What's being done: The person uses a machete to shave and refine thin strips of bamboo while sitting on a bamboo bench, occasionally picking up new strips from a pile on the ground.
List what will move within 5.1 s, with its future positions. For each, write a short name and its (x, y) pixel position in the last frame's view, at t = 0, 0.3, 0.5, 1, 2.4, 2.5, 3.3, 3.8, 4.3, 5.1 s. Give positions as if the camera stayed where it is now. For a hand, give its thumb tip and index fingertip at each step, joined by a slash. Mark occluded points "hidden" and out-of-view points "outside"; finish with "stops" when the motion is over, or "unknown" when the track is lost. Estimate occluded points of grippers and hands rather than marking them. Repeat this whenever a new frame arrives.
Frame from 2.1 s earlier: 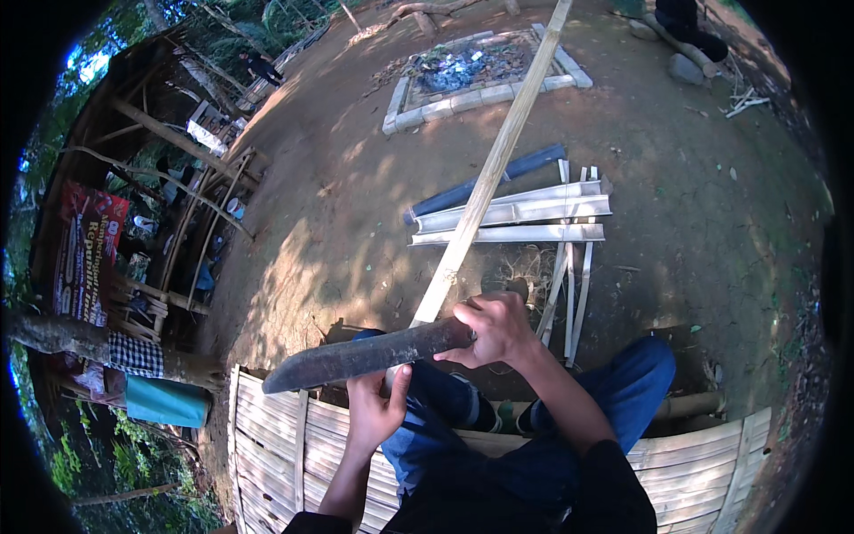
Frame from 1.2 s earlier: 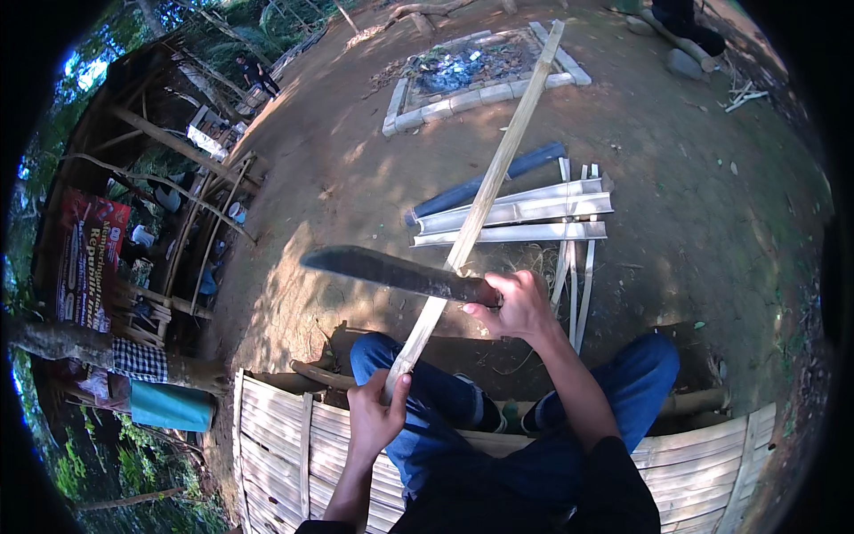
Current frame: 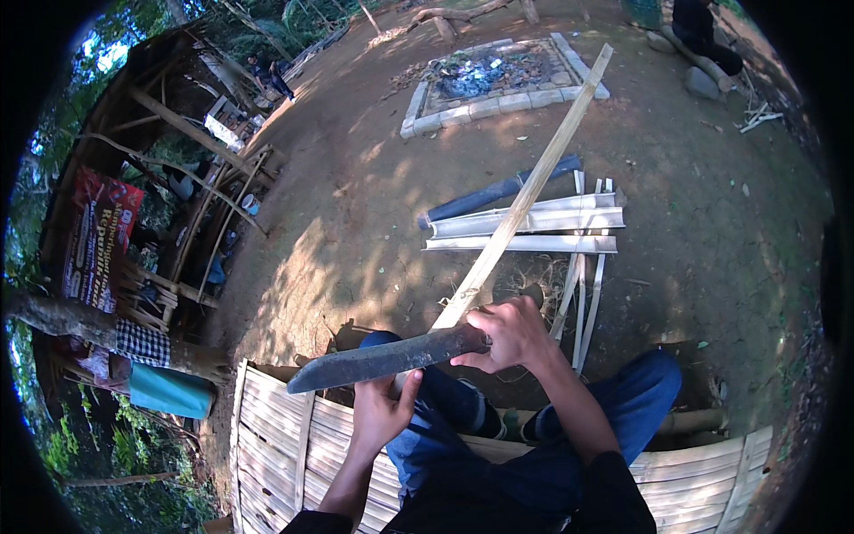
dark-bladed machete: (398, 356) (401, 309) (401, 327) (408, 305) (398, 330) (399, 338) (414, 314) (403, 322) (389, 341) (404, 307)
long thin bamboo strip: (506, 232) (468, 208) (485, 211) (477, 211) (513, 218) (510, 220) (486, 213) (481, 203) (468, 205) (495, 216)
left hand: (419, 370)/(406, 375) (404, 365)/(394, 379) (405, 365)/(396, 378) (403, 361)/(392, 374) (425, 377)/(414, 387) (422, 375)/(411, 388) (411, 380)/(401, 398) (410, 375)/(402, 386) (406, 374)/(406, 401) (415, 380)/(401, 397)
right hand: (454, 356)/(483, 324) (456, 345)/(489, 323) (459, 338)/(489, 319) (460, 334)/(489, 316) (467, 340)/(497, 318) (464, 343)/(493, 314) (470, 331)/(499, 306) (459, 348)/(488, 318) (450, 360)/(478, 330) (466, 339)/(496, 317)

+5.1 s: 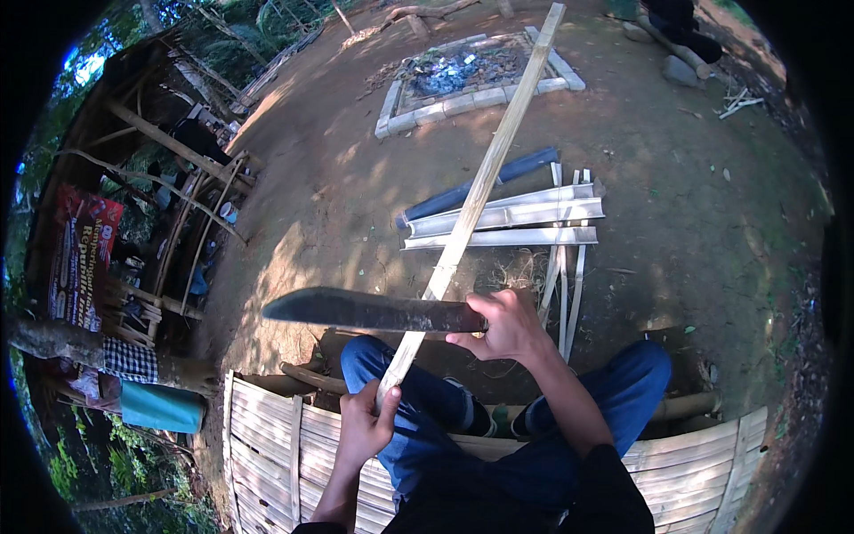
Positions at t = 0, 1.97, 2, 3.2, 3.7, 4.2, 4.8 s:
dark-bladed machete: (382, 312) (357, 365) (359, 369) (389, 312) (395, 293) (366, 388) (359, 392)
long thin bamboo strip: (470, 215) (421, 217) (423, 218) (445, 228) (410, 236) (419, 232) (431, 243)
left hand: (398, 386)/(386, 403) (391, 367)/(398, 373) (393, 368)/(400, 372) (396, 377)/(406, 399) (375, 374)/(392, 410) (395, 383)/(409, 406) (403, 385)/(414, 412)
right hand: (446, 342)/(476, 317) (407, 378)/(431, 343) (409, 377)/(434, 342) (437, 336)/(459, 309) (439, 340)/(457, 308) (415, 395)/(430, 350) (410, 402)/(442, 354)

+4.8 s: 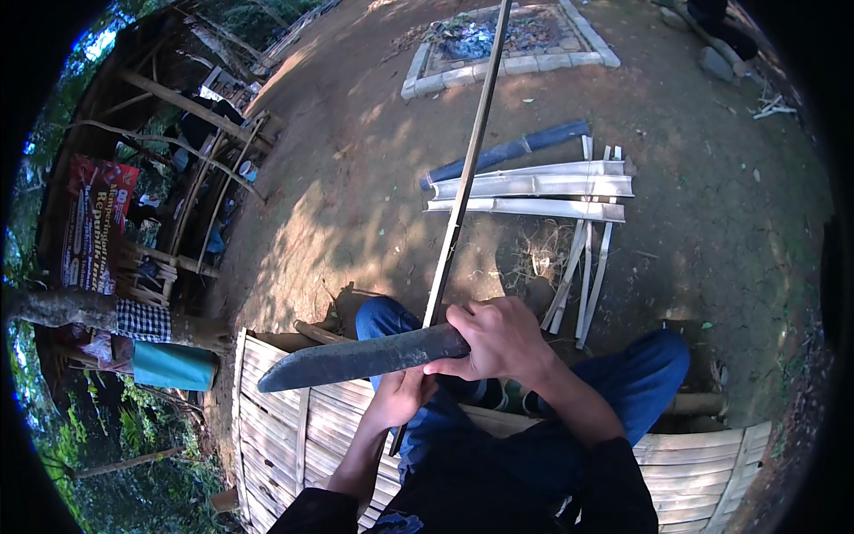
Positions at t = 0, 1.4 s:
dark-bladed machete: (374, 358) (396, 282)
right hand: (427, 371)/(464, 322) (442, 327)/(480, 303)

